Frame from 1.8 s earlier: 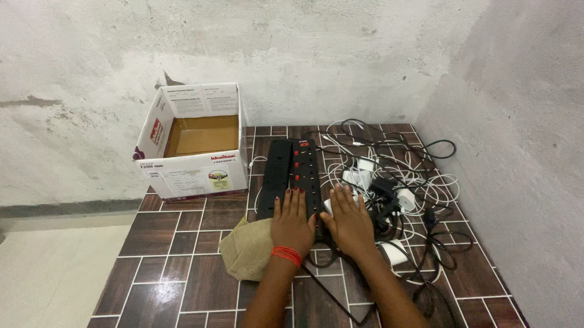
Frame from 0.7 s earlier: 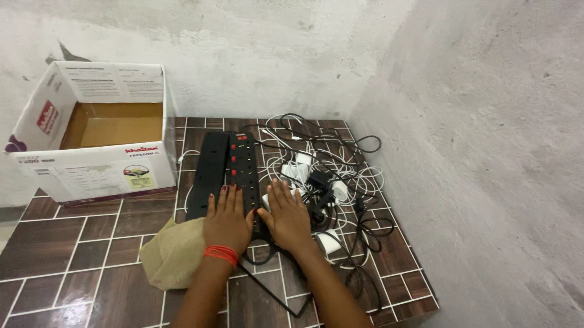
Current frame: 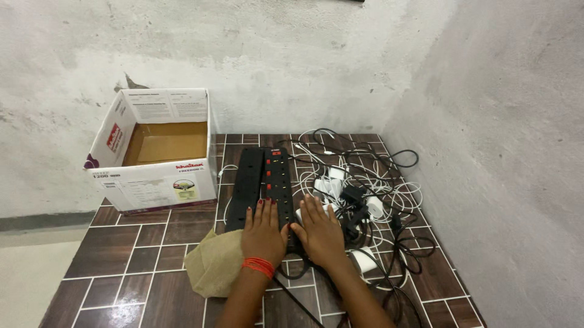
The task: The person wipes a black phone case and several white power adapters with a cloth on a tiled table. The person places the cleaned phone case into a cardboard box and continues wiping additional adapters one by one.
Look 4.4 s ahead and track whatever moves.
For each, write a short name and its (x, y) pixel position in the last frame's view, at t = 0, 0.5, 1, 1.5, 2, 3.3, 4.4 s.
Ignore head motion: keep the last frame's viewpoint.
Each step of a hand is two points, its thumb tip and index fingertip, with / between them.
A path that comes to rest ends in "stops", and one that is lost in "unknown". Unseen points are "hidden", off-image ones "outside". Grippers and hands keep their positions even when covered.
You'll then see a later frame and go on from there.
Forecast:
beige cloth: (216, 262) (216, 262) (216, 262) (216, 262) (216, 262) (230, 263) (312, 263)
left hand: (287, 224)/(271, 202) (287, 225)/(272, 202) (287, 224)/(272, 201) (287, 224)/(272, 200) (287, 224)/(273, 200) (254, 261)/(235, 228) (281, 265)/(277, 258)
right hand: (294, 225)/(304, 201) (293, 226)/(305, 202) (292, 226)/(304, 202) (293, 225)/(304, 203) (294, 224)/(305, 203) (262, 261)/(263, 233) (311, 249)/(315, 228)

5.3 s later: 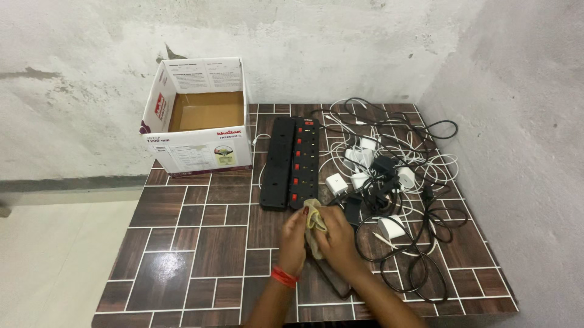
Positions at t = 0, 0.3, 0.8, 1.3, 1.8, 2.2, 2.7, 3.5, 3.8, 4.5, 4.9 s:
beige cloth: (316, 226) (314, 209) (321, 201) (311, 203) (304, 206) (308, 204) (306, 210) (309, 204) (322, 196) (304, 227) (298, 210)
black-rimmed clear phone case: (330, 259) (326, 245) (335, 237) (317, 224) (313, 227) (315, 229) (317, 229) (319, 227) (319, 225) (301, 215) (308, 221)
left hand: (302, 212)/(312, 205) (306, 202)/(310, 189) (315, 200)/(299, 178) (287, 186)/(308, 173) (280, 187)/(306, 175) (287, 186)/(313, 177) (288, 187)/(317, 176) (291, 185)/(319, 174) (288, 187)/(312, 172) (267, 179)/(294, 164) (279, 180)/(308, 168)
right hand: (317, 226)/(317, 209) (315, 207)/(318, 197) (325, 196)/(319, 187) (310, 198)/(310, 187) (301, 199)/(298, 189) (303, 199)/(299, 188) (303, 199)/(302, 192) (304, 201)/(301, 190) (317, 190)/(318, 180) (299, 228)/(292, 219) (295, 204)/(292, 198)

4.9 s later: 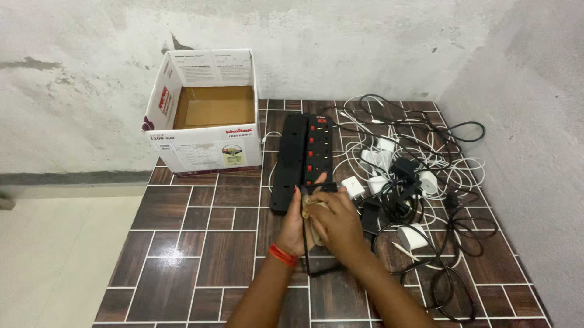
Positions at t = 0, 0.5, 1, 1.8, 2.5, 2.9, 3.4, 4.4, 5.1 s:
beige cloth: (315, 220) (311, 252) (328, 250) (323, 262) (326, 222) (343, 257) (345, 250) (326, 225) (320, 199)
black-rimmed clear phone case: (322, 229) (299, 213) (306, 216) (307, 215) (310, 216) (311, 217) (315, 218) (315, 219) (320, 222)
left hand: (294, 186)/(324, 174) (267, 180)/(293, 164) (274, 178)/(302, 165) (275, 179)/(302, 165) (278, 179)/(304, 166) (281, 179)/(307, 168) (285, 181)/(307, 165) (289, 184)/(310, 171) (292, 185)/(315, 173)
right hand: (311, 214)/(308, 207) (308, 259)/(299, 257) (324, 254)/(319, 253) (319, 259)/(313, 257) (330, 231)/(322, 217) (336, 250)/(335, 251) (340, 244)/(336, 244) (322, 208)/(325, 200) (318, 186)/(321, 176)

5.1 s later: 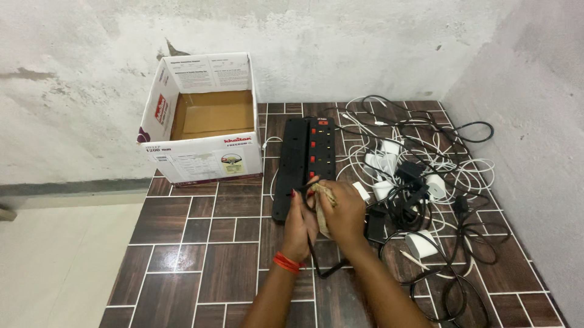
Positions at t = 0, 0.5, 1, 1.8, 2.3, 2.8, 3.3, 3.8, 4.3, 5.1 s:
beige cloth: (323, 206) (318, 206) (319, 215) (319, 219) (317, 219) (333, 254) (355, 261) (317, 221) (331, 264) (333, 246)
black-rimmed clear phone case: (323, 229) (323, 229) (324, 230) (323, 231) (316, 226) (312, 223) (315, 224) (317, 223) (313, 223) (316, 227)
left hand: (294, 192)/(317, 178) (293, 189)/(320, 178) (293, 189)/(321, 177) (293, 190)/(320, 178) (286, 187)/(317, 177) (282, 185)/(312, 174) (284, 185)/(314, 174) stops
right hand: (320, 192)/(323, 182) (313, 194)/(315, 185) (310, 204)/(306, 192) (307, 205)/(304, 193) (307, 204)/(304, 194) (312, 257)/(305, 247) (338, 261)/(336, 251) (309, 213)/(308, 202) (324, 269)/(313, 265) (330, 267)/(323, 268)

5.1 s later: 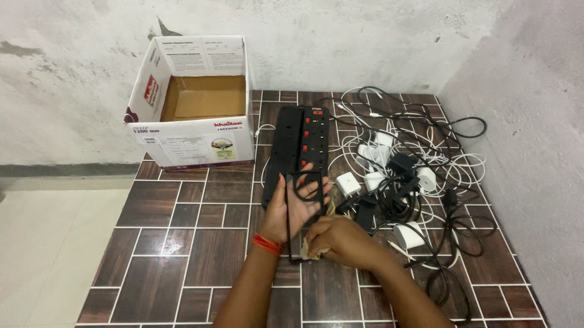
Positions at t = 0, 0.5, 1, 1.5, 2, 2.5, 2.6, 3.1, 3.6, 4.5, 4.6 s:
beige cloth: (323, 235) (320, 217) (333, 222) (325, 202) (314, 189) (330, 203) (333, 203) (360, 198) (353, 189) (366, 190) (371, 191)
black-rimmed clear phone case: (306, 216) (305, 215) (307, 215) (312, 214) (315, 220) (320, 218) (321, 218) (342, 213) (342, 219) (358, 220) (360, 221)
left hand: (278, 174)/(310, 165) (277, 174)/(309, 164) (279, 173)/(312, 164) (282, 175)/(313, 165) (289, 178)/(317, 166) (291, 179)/(315, 166) (295, 179)/(319, 165) (317, 174)/(344, 163) (323, 179)/(349, 173) (339, 179)/(365, 173) (340, 178)/(368, 173)
right hand: (320, 256)/(312, 256) (308, 237)/(295, 229) (317, 253)/(317, 248) (308, 229)/(300, 208) (313, 198)/(302, 178) (326, 194)/(328, 174) (330, 190)/(332, 176) (361, 182)/(362, 169) (353, 187)/(352, 175) (366, 185)/(372, 180) (369, 184)/(373, 179)

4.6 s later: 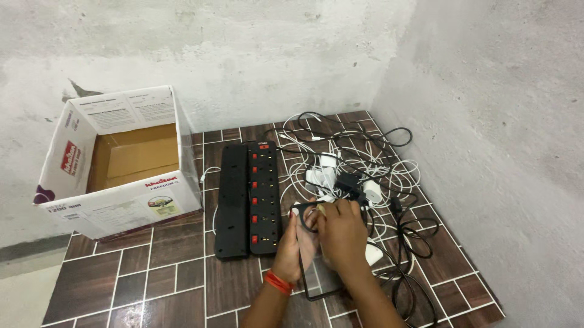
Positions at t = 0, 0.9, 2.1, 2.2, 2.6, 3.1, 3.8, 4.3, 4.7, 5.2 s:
beige cloth: (322, 219) (328, 231) (326, 252) (329, 255) (332, 238) (320, 244) (333, 239) (311, 222) (320, 231) (314, 231)
left hand: (292, 210)/(317, 201) (299, 211)/(319, 195) (291, 210)/(310, 195) (291, 212)/(309, 197) (290, 212)/(307, 194) (289, 211)/(304, 194) (286, 208)/(299, 192) (296, 212)/(305, 196) stops
right hand: (319, 212)/(322, 207) (327, 216)/(325, 208) (307, 253)/(302, 248) (314, 271)/(306, 270) (322, 224)/(320, 214) (309, 262)/(303, 248) (333, 236)/(329, 226) (316, 228)/(313, 207) (315, 236)/(319, 225) (307, 248)/(307, 228)

